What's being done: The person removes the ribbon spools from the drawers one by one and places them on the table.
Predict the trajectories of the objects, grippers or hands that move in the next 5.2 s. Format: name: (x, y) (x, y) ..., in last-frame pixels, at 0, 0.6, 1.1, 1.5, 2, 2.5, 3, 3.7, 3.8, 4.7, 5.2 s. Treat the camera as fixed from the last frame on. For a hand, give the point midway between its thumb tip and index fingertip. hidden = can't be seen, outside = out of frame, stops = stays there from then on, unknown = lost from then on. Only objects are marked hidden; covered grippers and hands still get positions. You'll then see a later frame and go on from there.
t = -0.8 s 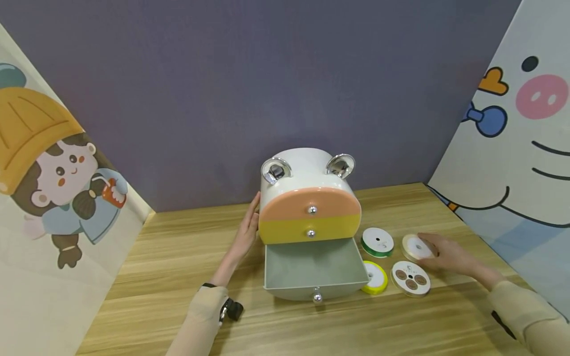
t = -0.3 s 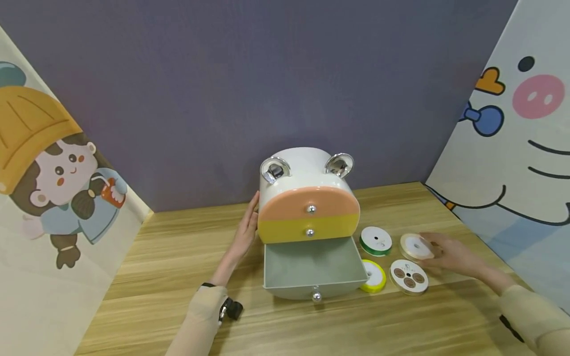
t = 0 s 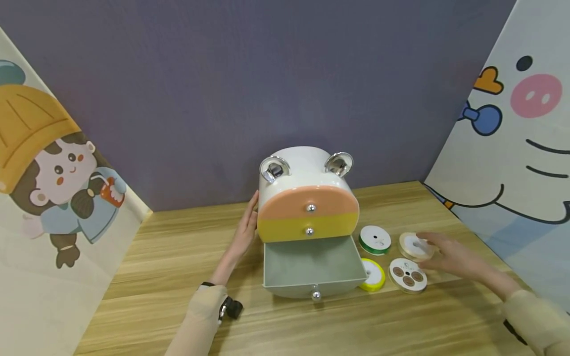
right hand: (422, 254) (399, 270) (383, 294) (373, 310) (359, 319) (344, 321) (324, 310) (316, 305) (316, 305) (313, 297) (313, 290)

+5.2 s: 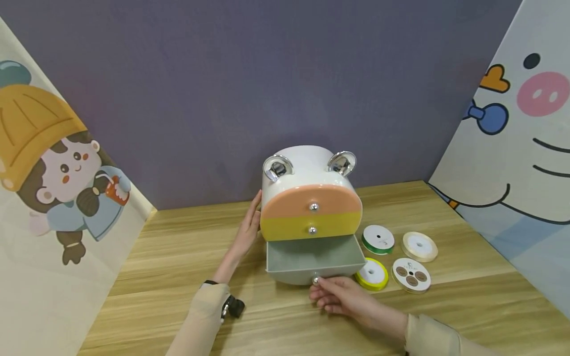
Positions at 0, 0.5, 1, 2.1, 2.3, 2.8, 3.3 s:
gray-green drawer with silver knob: (315, 262) (315, 258) (314, 255) (313, 250) (312, 249) stops
right hand: (316, 289) (315, 282) (314, 278) (313, 267) (312, 266) (312, 259) (311, 256)

